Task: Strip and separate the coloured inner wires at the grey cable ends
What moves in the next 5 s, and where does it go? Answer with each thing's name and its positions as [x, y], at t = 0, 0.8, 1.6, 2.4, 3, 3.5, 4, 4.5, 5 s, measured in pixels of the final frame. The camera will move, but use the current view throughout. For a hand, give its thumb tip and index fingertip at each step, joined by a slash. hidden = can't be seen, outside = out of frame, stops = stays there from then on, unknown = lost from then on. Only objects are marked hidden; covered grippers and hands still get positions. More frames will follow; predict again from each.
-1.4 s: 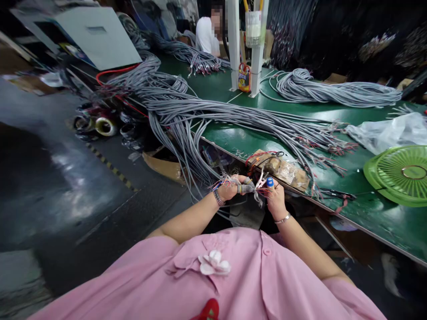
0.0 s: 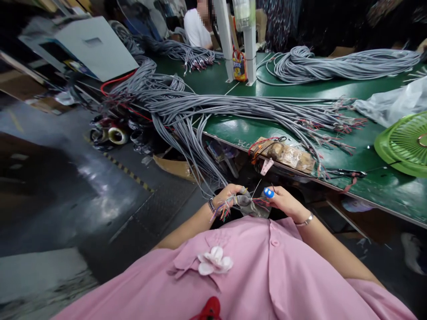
bunch of grey cables with coloured wire ends: [244, 201] [246, 193] [247, 190] [240, 188] [242, 193] [241, 192] [242, 192] [234, 203] [236, 197]
left hand: [250, 201]/[248, 202] [246, 197]/[246, 194] [248, 203]/[249, 201] [237, 191]/[241, 189] [243, 197]/[245, 196] [242, 196]/[245, 195] [243, 197]/[246, 196] [236, 204]/[240, 203] [238, 202]/[240, 200]
right hand: [264, 191]/[267, 204] [261, 192]/[265, 199] [254, 199]/[256, 202] [273, 182]/[269, 194] [262, 191]/[254, 183] [265, 192]/[256, 183] [265, 191]/[257, 184] [280, 181]/[279, 181] [260, 195]/[252, 191]

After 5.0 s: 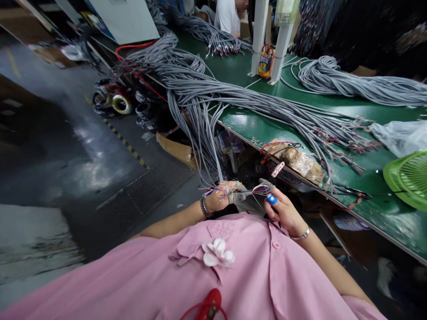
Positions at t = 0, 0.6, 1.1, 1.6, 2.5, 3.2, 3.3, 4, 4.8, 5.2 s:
bunch of grey cables with coloured wire ends: [244, 193] [245, 194] [242, 196] [243, 185] [262, 177] [263, 178] [263, 178] [250, 204] [260, 180] [257, 185]
left hand: [246, 198]/[246, 196] [246, 199]/[248, 197] [245, 200]/[248, 198] [246, 188]/[248, 186] [270, 182]/[271, 179] [270, 184]/[268, 182] [270, 185]/[269, 183] [254, 209]/[257, 208] [266, 187]/[266, 184] [262, 192]/[262, 189]
right hand: [270, 196]/[260, 190] [268, 194]/[261, 192] [287, 186]/[285, 188] [280, 191]/[277, 189] [278, 169]/[279, 175] [279, 165]/[278, 172] [281, 164]/[278, 171] [288, 174]/[281, 180] [283, 165]/[277, 169] [290, 165]/[278, 174]

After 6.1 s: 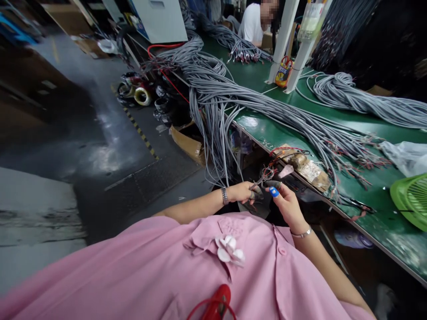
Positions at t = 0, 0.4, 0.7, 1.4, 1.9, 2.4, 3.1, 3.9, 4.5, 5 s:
bunch of grey cables with coloured wire ends: [258, 186] [259, 188] [257, 183] [234, 176] [238, 182] [252, 204] [263, 195] [270, 176] [273, 176] [271, 183]
left hand: [260, 199]/[261, 199] [258, 201]/[259, 201] [254, 189]/[253, 190] [231, 177]/[229, 191] [231, 188]/[231, 196] [253, 210]/[250, 211] [260, 204]/[256, 204] [269, 180]/[270, 177] [273, 177]/[272, 179] [271, 186]/[269, 187]
right hand: [271, 190]/[268, 187] [272, 188]/[277, 180] [278, 186]/[279, 179] [245, 163]/[244, 174] [248, 179]/[247, 183] [270, 198]/[266, 193] [269, 202]/[271, 199] [293, 169]/[283, 176] [293, 166]/[283, 172] [296, 171]/[282, 176]

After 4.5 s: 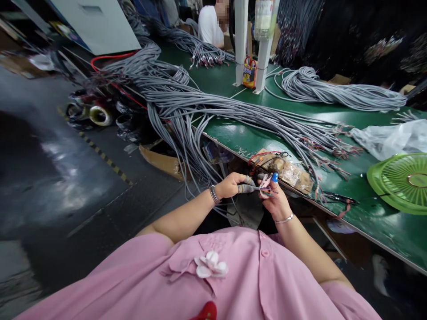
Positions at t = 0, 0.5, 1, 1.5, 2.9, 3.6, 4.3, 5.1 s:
bunch of grey cables with coloured wire ends: [254, 188] [253, 197] [243, 208] [242, 215] [232, 200] [233, 204] [242, 198] [255, 189]
left hand: [254, 191]/[254, 190] [252, 201]/[252, 200] [244, 213]/[242, 211] [243, 215]/[245, 225] [229, 202]/[234, 201] [234, 206]/[235, 208] [240, 206]/[237, 201] [255, 194]/[252, 191]
right hand: [273, 172]/[264, 181] [277, 177]/[264, 185] [262, 210]/[258, 199] [251, 215]/[250, 211] [241, 200]/[243, 190] [241, 203]/[239, 199] [273, 193]/[267, 200] [269, 176]/[267, 184]

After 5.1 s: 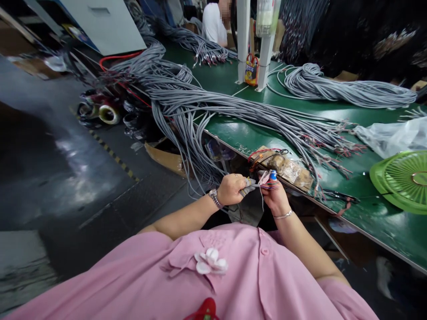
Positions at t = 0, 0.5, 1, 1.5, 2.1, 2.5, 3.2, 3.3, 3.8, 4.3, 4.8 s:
bunch of grey cables with coloured wire ends: [254, 186] [254, 188] [255, 190] [242, 208] [251, 186] [253, 187] [241, 208] [239, 205] [238, 196] [251, 184] [250, 193]
left hand: [253, 190]/[251, 187] [251, 191]/[251, 190] [252, 194]/[250, 193] [238, 215]/[237, 212] [250, 190]/[251, 184] [252, 190]/[251, 186] [237, 211]/[237, 208] [233, 211]/[236, 205] [233, 200]/[233, 199] [248, 184]/[248, 187] [246, 193]/[244, 196]
right hand: [268, 173]/[266, 181] [271, 172]/[266, 181] [275, 173]/[266, 183] [274, 183]/[266, 191] [272, 174]/[268, 184] [272, 171]/[264, 181] [277, 181]/[265, 187] [275, 184]/[265, 189] [267, 194]/[266, 196] [271, 171]/[265, 180] [262, 190]/[258, 199]

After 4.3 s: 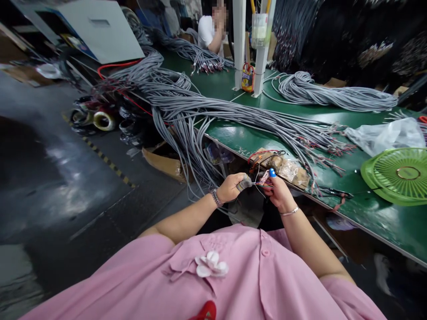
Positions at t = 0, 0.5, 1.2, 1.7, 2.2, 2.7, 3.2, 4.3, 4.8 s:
bunch of grey cables with coloured wire ends: [252, 183] [251, 194] [249, 196] [249, 200] [243, 213] [244, 209] [250, 190] [240, 213] [217, 200]
left hand: [250, 183]/[249, 187] [248, 192]/[245, 195] [245, 194]/[243, 196] [248, 197]/[245, 200] [240, 209]/[238, 212] [245, 209]/[240, 211] [247, 189]/[245, 191] [238, 214]/[238, 211] [228, 164]/[232, 160]
right hand: [270, 170]/[265, 179] [263, 188]/[259, 197] [273, 179]/[263, 188] [257, 198]/[257, 195] [269, 193]/[270, 193] [248, 205]/[254, 207] [273, 174]/[263, 182] [268, 189]/[266, 194] [319, 181]/[316, 184]

